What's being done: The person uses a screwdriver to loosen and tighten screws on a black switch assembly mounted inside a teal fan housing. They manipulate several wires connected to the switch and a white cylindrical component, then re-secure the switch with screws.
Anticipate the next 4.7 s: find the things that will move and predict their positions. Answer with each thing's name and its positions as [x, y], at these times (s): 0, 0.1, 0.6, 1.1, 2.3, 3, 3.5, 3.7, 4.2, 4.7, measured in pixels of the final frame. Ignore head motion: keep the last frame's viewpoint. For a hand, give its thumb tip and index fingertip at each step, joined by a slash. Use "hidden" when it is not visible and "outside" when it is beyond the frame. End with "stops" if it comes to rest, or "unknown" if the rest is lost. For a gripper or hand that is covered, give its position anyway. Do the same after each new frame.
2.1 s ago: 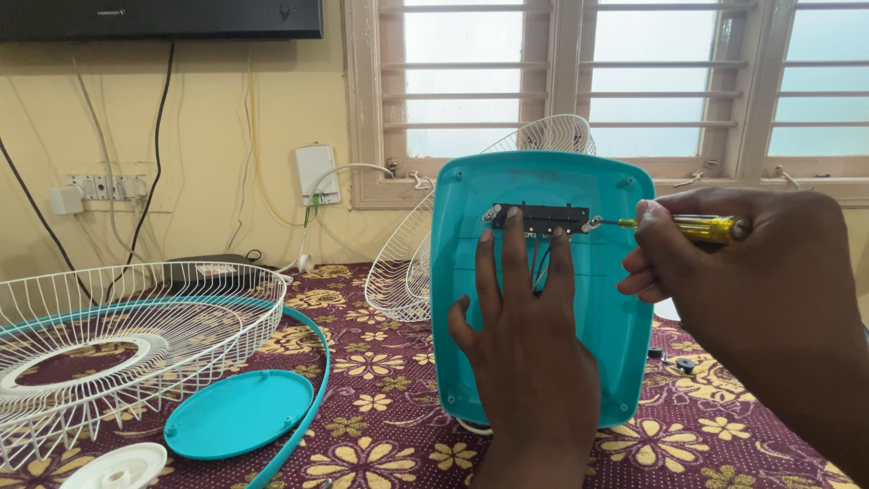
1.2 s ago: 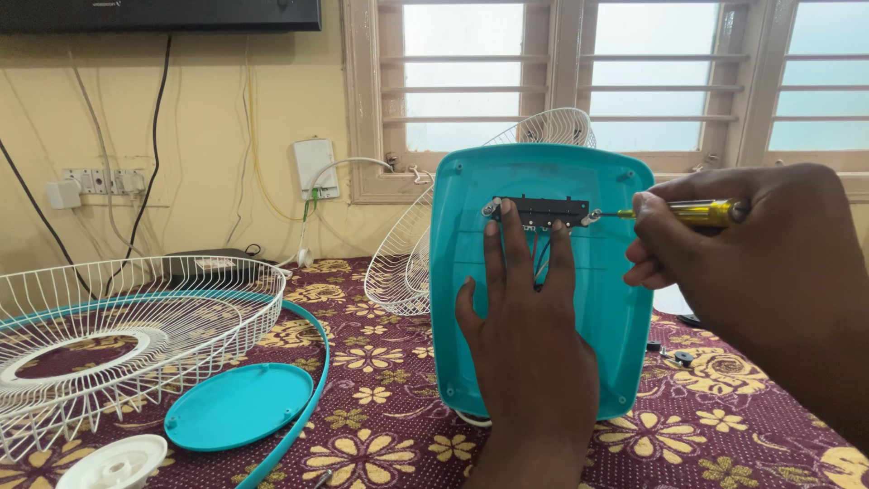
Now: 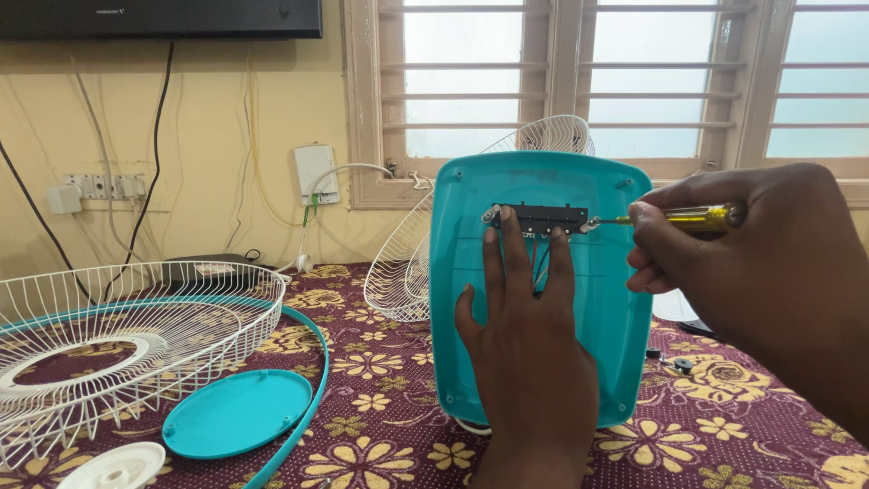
yellow-handled screwdriver: [683, 219] [683, 218] [683, 219] [680, 217] [678, 220] [678, 224] [676, 231] [676, 239] [698, 194] [702, 229]
left hand: [555, 328]/[552, 231] [556, 329]/[554, 232] [555, 326]/[554, 231] [553, 327]/[553, 229] [554, 326]/[555, 229] [551, 324]/[552, 231] [553, 327]/[553, 231] [553, 327]/[553, 231] [562, 310]/[547, 222] [589, 314]/[565, 220]
right hand: [642, 215]/[652, 215] [641, 218]/[649, 217] [638, 218]/[646, 217] [642, 219]/[648, 216] [641, 227]/[643, 214] [633, 238]/[631, 224] [638, 250]/[628, 235] [630, 249]/[620, 249] [716, 171]/[706, 179] [670, 215]/[692, 225]

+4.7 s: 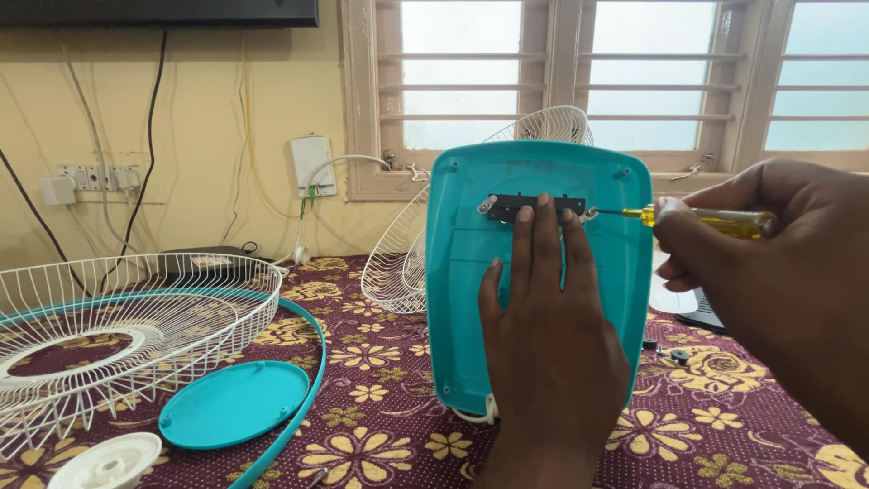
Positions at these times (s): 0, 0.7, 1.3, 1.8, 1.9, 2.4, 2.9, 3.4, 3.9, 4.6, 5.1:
yellow-handled screwdriver: [699, 220] [695, 221] [693, 221] [693, 216] [693, 216] [689, 216] [684, 218] [679, 218] [673, 225] [684, 219] [682, 224]
left hand: [586, 306]/[562, 212] [586, 323]/[575, 226] [579, 281]/[565, 206] [570, 236]/[549, 191] [566, 231]/[547, 191] [561, 244]/[562, 199] [563, 242]/[568, 203] [566, 245]/[567, 202] [562, 248]/[567, 203] stops
right hand: [668, 207]/[690, 216] [657, 205]/[682, 223] [656, 214]/[685, 220] [650, 207]/[668, 218] [655, 207]/[672, 221] [648, 213]/[667, 221] [645, 213]/[665, 216] [640, 216]/[661, 212] [635, 233]/[654, 215] [645, 235]/[645, 220] [640, 233]/[637, 226]

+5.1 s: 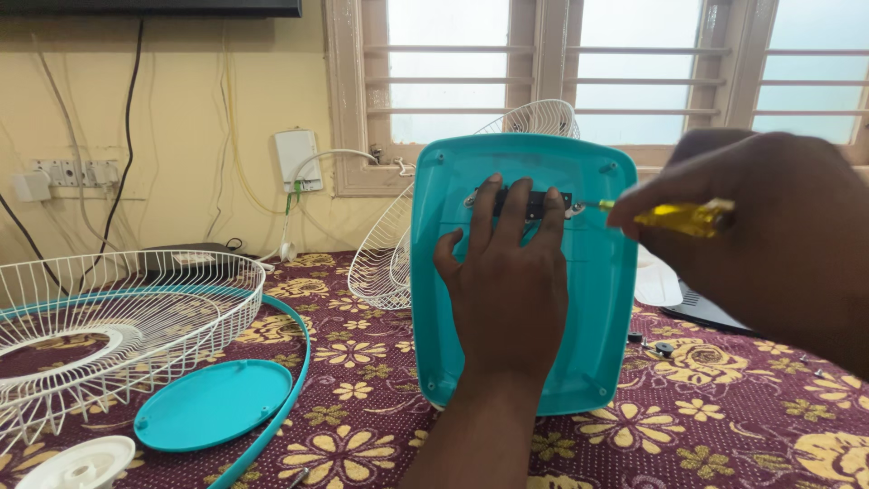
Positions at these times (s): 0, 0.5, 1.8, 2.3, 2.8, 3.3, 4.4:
yellow-handled screwdriver: [668, 216] [696, 207] [669, 222] [664, 218] [676, 206] [680, 198] [663, 208]
right hand: [626, 226]/[623, 219] [661, 214]/[673, 207] [631, 213]/[640, 216] [630, 227]/[644, 216] [637, 223]/[645, 204] [642, 189]/[653, 211] [624, 219]/[638, 206]

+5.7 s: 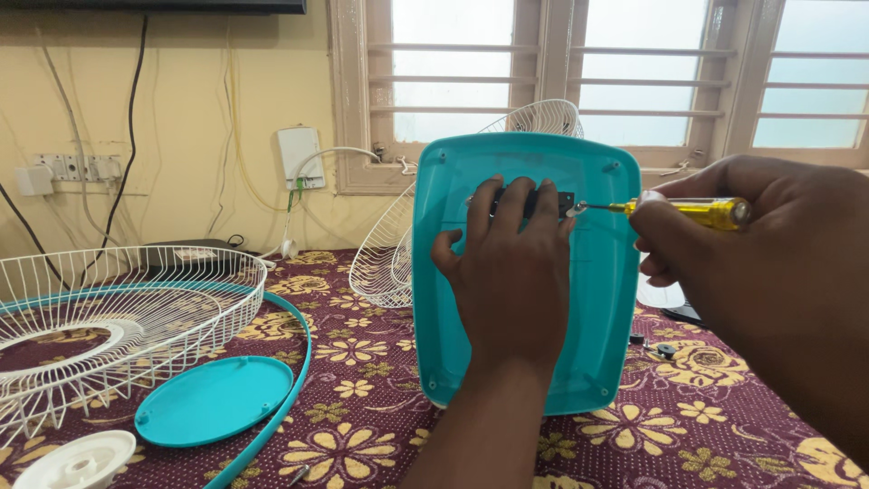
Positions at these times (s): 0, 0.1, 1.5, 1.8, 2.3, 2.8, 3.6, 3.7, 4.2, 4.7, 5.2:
yellow-handled screwdriver: [682, 212] [682, 213] [665, 215] [665, 214] [663, 216] [662, 218] [659, 228] [655, 225] [673, 216] stops
left hand: [571, 225]/[546, 189] [570, 225]/[546, 191] [570, 227]/[550, 190] [569, 226]/[549, 190] [565, 228]/[547, 189] [565, 233]/[548, 188] [559, 233]/[549, 189] [559, 235]/[548, 190] [564, 235]/[546, 187] [559, 236]/[548, 188] [552, 239]/[547, 187]
right hand: [640, 209]/[661, 212] [636, 209]/[660, 210] [627, 219]/[638, 213] [622, 221]/[634, 210] [618, 228]/[631, 212] [625, 231]/[627, 211] [615, 248]/[623, 239] [611, 232]/[624, 222] [632, 214]/[660, 219] [626, 218]/[653, 213] [635, 226]/[647, 210]

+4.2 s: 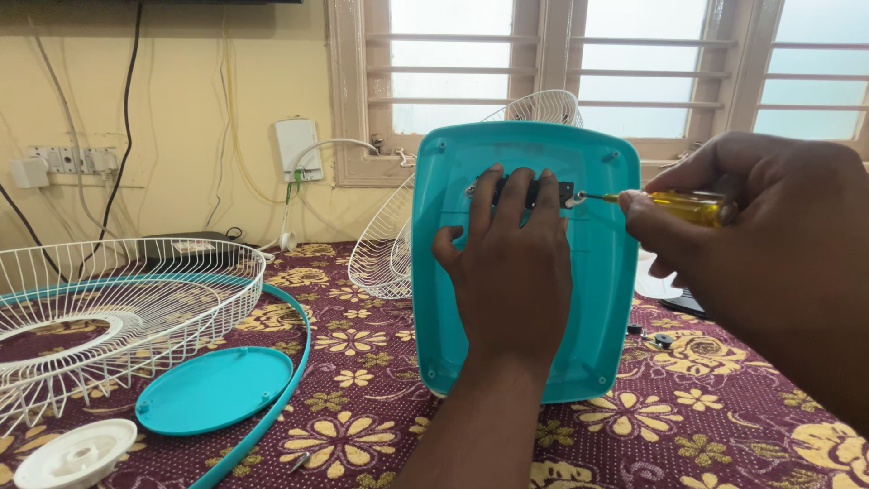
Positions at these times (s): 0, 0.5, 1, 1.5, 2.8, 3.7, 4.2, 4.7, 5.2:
yellow-handled screwdriver: [669, 205] [666, 205] [663, 207] [668, 207] [664, 206] [667, 205] [671, 207] [690, 202] [676, 205]
left hand: [561, 225]/[544, 178] [556, 226]/[545, 179] [549, 229]/[544, 177] [545, 230]/[543, 179] [544, 237]/[542, 179] stops
right hand: [629, 203]/[657, 208] [623, 208]/[650, 203] [631, 216]/[644, 200] [639, 224]/[621, 208] [682, 181]/[689, 200] [631, 193]/[626, 183] [635, 218]/[645, 204] [640, 167]/[661, 175] [642, 199]/[658, 185]

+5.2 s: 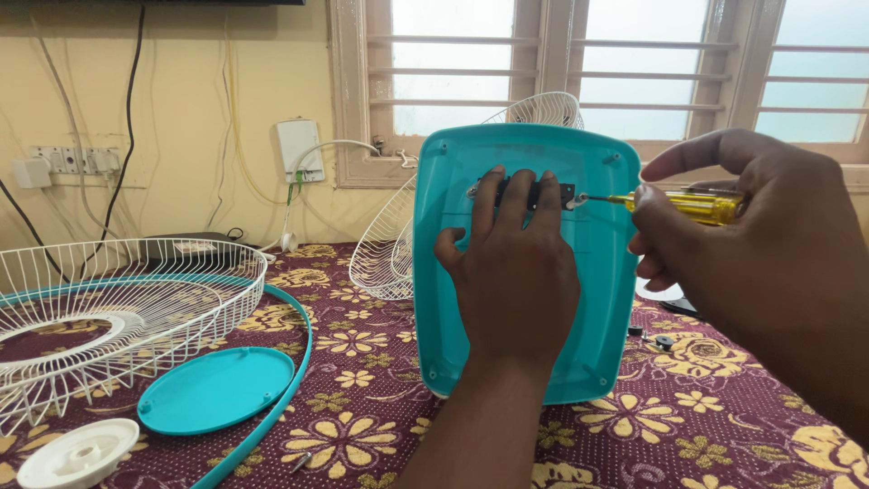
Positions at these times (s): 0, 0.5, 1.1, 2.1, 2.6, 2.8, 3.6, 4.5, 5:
right hand: [643, 199]/[660, 186] [637, 206]/[651, 197] [633, 205]/[636, 193] [650, 186]/[662, 187] [636, 197]/[656, 183] [637, 205]/[657, 194] [633, 228]/[647, 203] [645, 196]/[669, 188] [638, 208]/[667, 192]

